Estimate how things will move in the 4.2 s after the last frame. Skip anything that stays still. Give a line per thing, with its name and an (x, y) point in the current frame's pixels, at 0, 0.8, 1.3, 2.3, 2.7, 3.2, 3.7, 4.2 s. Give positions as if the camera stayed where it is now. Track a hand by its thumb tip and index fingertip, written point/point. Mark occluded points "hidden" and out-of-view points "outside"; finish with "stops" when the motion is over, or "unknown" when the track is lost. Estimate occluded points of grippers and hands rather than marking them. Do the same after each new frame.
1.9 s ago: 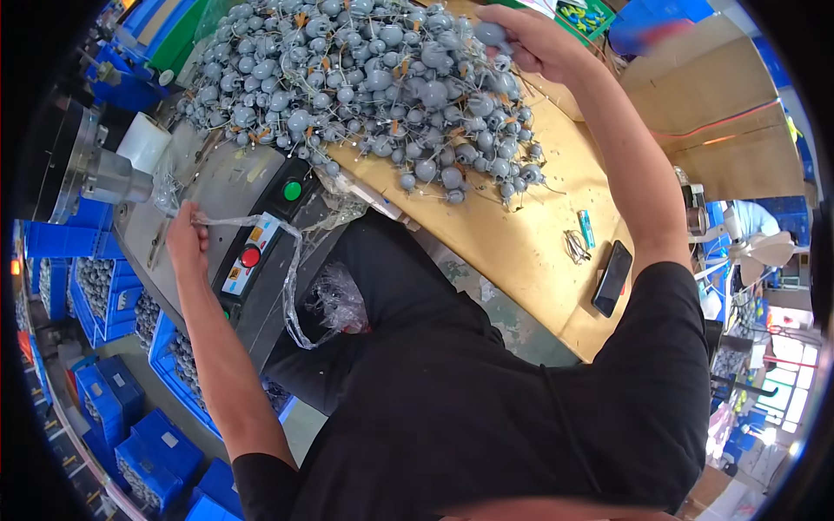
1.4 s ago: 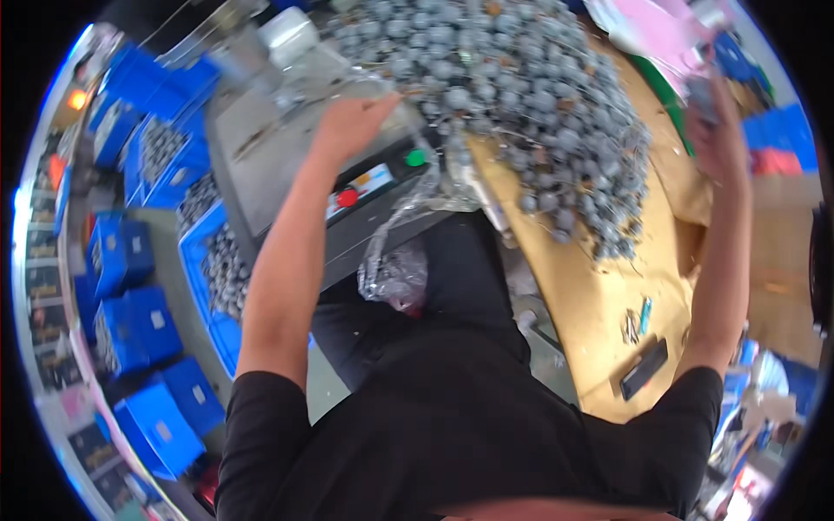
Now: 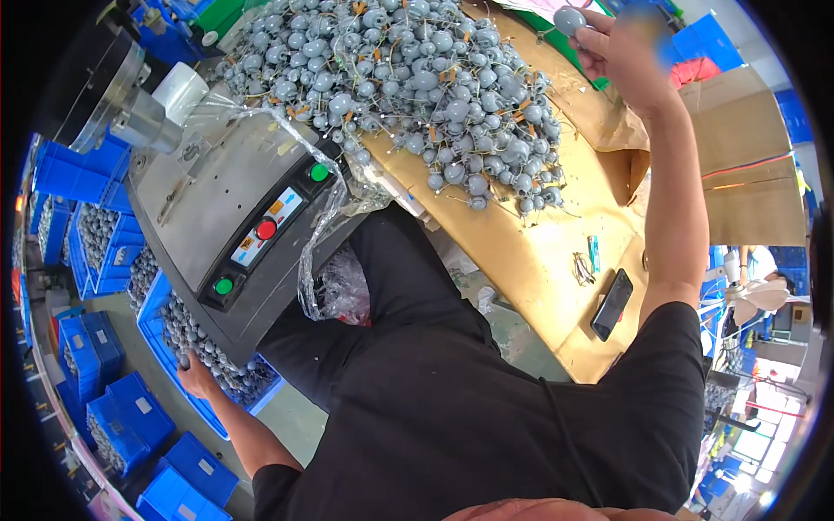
clear plastic film strip: (319, 156) (319, 156) (319, 156) (255, 199) (253, 208) stops
gray plastic ball with wire: (568, 20) (189, 193) (201, 141) (187, 159) stops
left hand: (191, 345)/(181, 363) (232, 280)/(190, 282) (233, 280)/(192, 281) (231, 282)/(193, 285) (225, 284)/(188, 285) (221, 284)/(189, 278) (223, 283)/(191, 277) (181, 225)/(188, 211)
right hand: (576, 21)/(565, 21) (197, 183)/(196, 172) (210, 139)/(214, 129) (209, 176)/(219, 168) (284, 185)/(297, 181) (433, 142)/(440, 135) (466, 123)/(451, 106) (548, 2)/(552, 12)

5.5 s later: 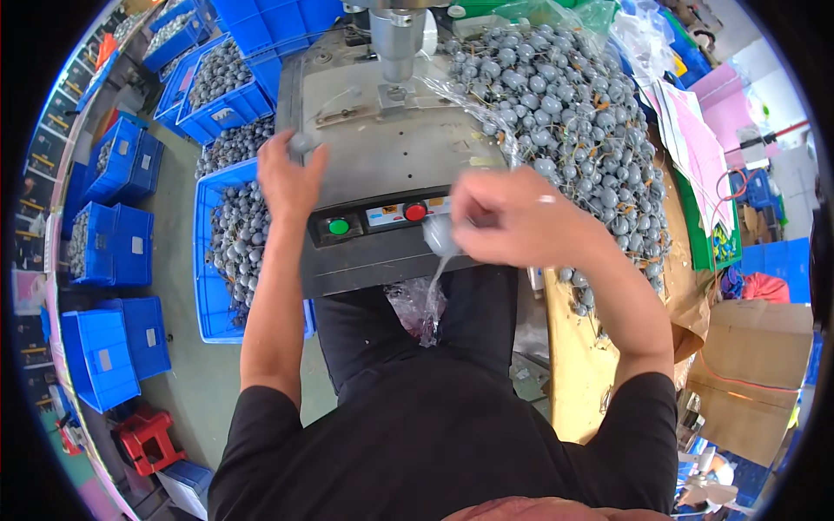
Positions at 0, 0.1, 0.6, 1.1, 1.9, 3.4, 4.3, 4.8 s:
clear plastic film strip: (495, 126) (495, 126) (495, 126) (441, 102) (413, 209) (502, 140) (490, 134) (490, 134)
gray plastic ball with wire: (301, 146) (254, 185) hidden hidden hidden hidden hidden hidden
gray plastic ball with wire: (440, 234) (383, 173) (397, 92) (395, 93) (395, 93) (395, 93) (316, 161) hidden
gray plastic ball with wire: hidden hidden hidden hidden hidden (688, 319) (667, 314) (557, 307)
left hand: (322, 148)/(291, 135) (272, 183)/(243, 174) (333, 238)/(299, 211) unknown
right hand: (463, 240)/(471, 224) (410, 180)/(417, 165) (412, 99)/(419, 92) (462, 115)/(466, 114) (466, 182)/(468, 193) (686, 317)/(683, 297) (664, 325)/(661, 301) (566, 303)/(548, 280)

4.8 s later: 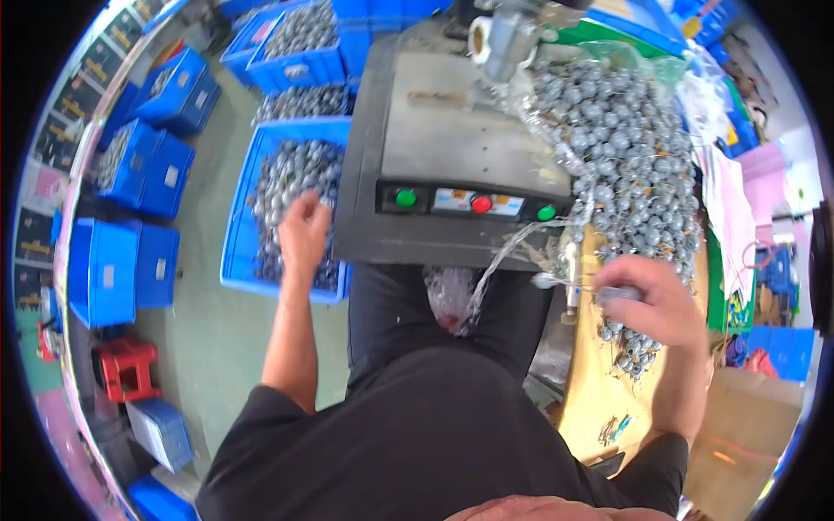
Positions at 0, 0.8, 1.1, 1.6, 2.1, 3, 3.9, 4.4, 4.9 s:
clear plastic film strip: (563, 150) (563, 150) (563, 150) (539, 126) (490, 134) (466, 199) (474, 203) (465, 206) (442, 203)
gray plastic ball with wire: (618, 297) (494, 156) (495, 95) stops
left hand: (325, 207)/(314, 195) (441, 144)/(445, 152) (447, 66)/(446, 59) (362, 182)/(345, 163) (401, 201)/(376, 169) (403, 204)/(379, 173) (400, 206)/(384, 178) (395, 201)/(381, 175) (392, 205)/(367, 173)
right hand: (613, 307)/(601, 284) (505, 170)/(515, 158) (500, 107)/(507, 106) (551, 145)/(556, 131) (478, 154)/(485, 154) (516, 229)/(509, 245) (516, 233)/(516, 247) (509, 232)/(511, 243) (516, 236)/(527, 223)

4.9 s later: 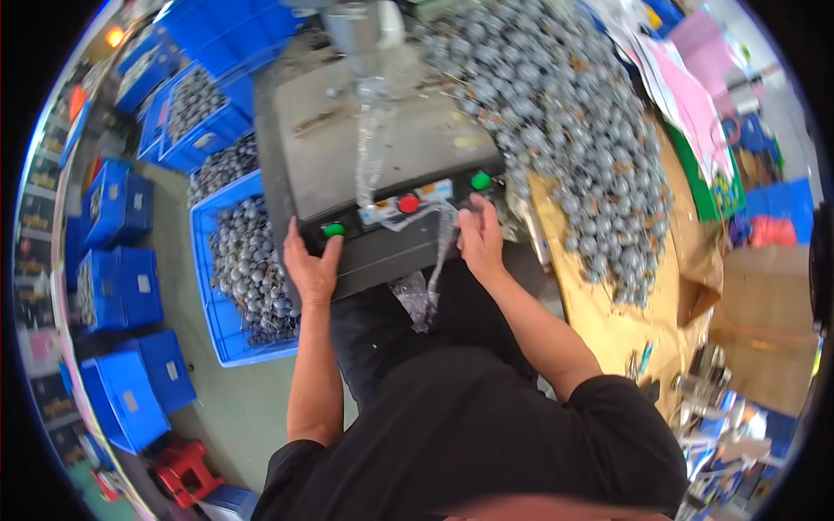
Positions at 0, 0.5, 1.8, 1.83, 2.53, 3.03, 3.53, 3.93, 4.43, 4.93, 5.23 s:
clear plastic film strip: (378, 215) (348, 207) (458, 127) (446, 119) (405, 180) (405, 180) (405, 180) (405, 180) (405, 180) (433, 142) (424, 138)
gray plastic ball with wire: (369, 89) (369, 89) (369, 89) (369, 89) (355, 117) hidden hidden hidden hidden hidden hidden
gray plastic ball with wire: hidden hidden (695, 229) (692, 231) (643, 275) (394, 161) (367, 87) stops
left hand: (332, 238)/(296, 219) (327, 231)/(300, 214) (467, 136)/(450, 132) (450, 130)/(430, 125) (364, 123)/(345, 102) (240, 257)/(216, 253) (335, 240)/(295, 219) (339, 242)/(297, 218) unknown
right hand: (462, 216)/(470, 196) (455, 227)/(467, 199) (709, 219)/(682, 186) (703, 216)/(675, 191) (636, 287)/(635, 256) (428, 162)/(431, 147) (387, 89)/(390, 82) (392, 86)/(394, 79) (396, 93)/(400, 85) (429, 70)/(438, 64) (407, 71)/(420, 77)

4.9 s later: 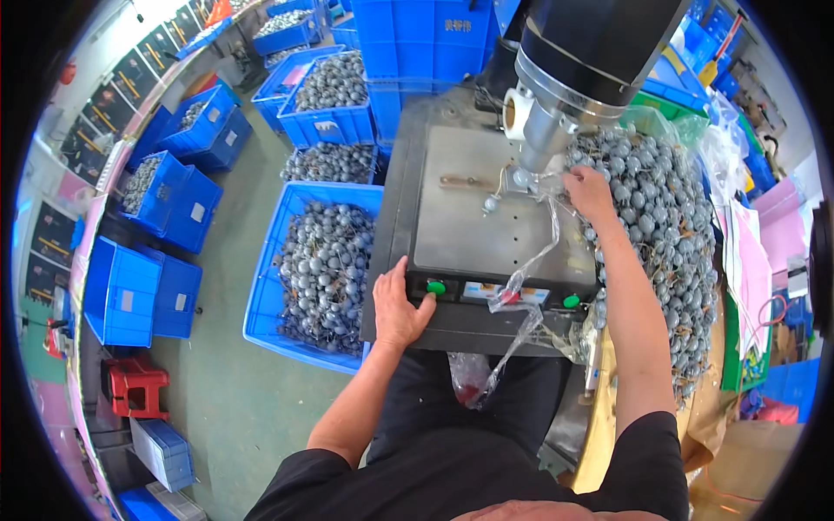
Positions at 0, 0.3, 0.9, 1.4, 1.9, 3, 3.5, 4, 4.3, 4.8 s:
clear plastic film strip: (547, 247) (541, 241) (534, 247) (531, 266) (507, 288) (507, 288) (509, 256) (521, 269) stops
gray plastic ball with wire: (523, 177) (523, 177) (523, 177) (523, 177) (523, 177) (523, 177) (523, 177) (517, 173) (506, 168) hidden
gray plastic ball with wire: hidden hidden hidden hidden hidden (712, 379) (724, 399) (660, 409) (649, 405) (516, 181)
left hand: (429, 295)/(401, 257) (427, 294)/(399, 256) (425, 294)/(398, 257) (418, 289)/(393, 253) (419, 283)/(396, 255) (426, 230)/(407, 200) (552, 205)/(550, 200) (523, 186)/(497, 163) (512, 178)/(487, 153) (320, 254)/(292, 236)
right hand: (560, 177)/(567, 173) (543, 169)/(549, 178) (564, 167)/(569, 175) (530, 215)/(532, 223) (546, 277)/(547, 278) (711, 372)/(711, 371) (736, 389)/(722, 375) (653, 429)/(658, 392) (650, 407)/(650, 385) (524, 191)/(530, 184)

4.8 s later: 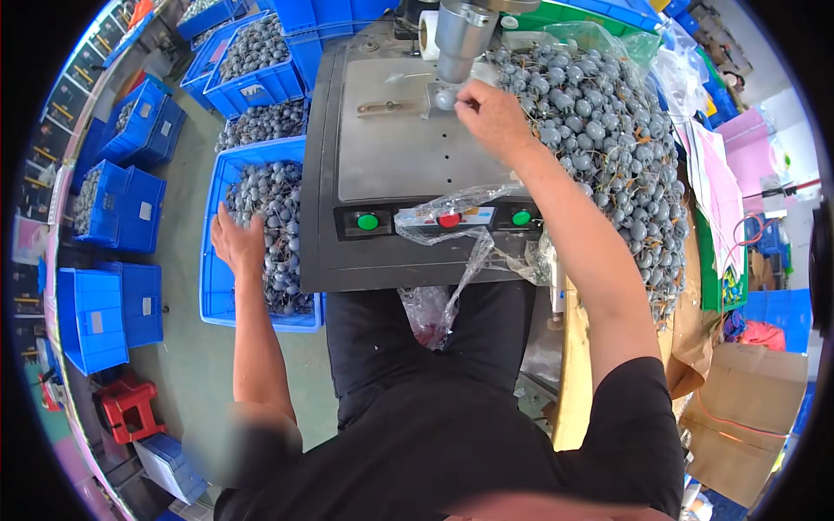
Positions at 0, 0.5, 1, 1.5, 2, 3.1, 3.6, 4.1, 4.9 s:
clear plastic film strip: (456, 202) (456, 202) (454, 206) (429, 213) (429, 213) (440, 193) (504, 201) stops
gray plastic ball with wire: hidden hidden hidden hidden hidden (725, 257) (670, 272) (575, 279) (444, 104)
left hand: (256, 213)/(227, 201) (370, 225)/(330, 190) (367, 224)/(327, 191) (357, 216)/(322, 189) (357, 215)/(324, 187) (456, 122)/(448, 125) (495, 128)/(464, 122) (445, 114)/(420, 90) (344, 230)/(314, 199)
right hand: (456, 109)/(462, 101) (467, 103)/(473, 90) (467, 117)/(469, 116) (493, 190)/(493, 201) (585, 253)/(599, 243) (744, 260)/(729, 237) (686, 261)/(678, 252) (600, 279)/(606, 263) (454, 112)/(459, 104)

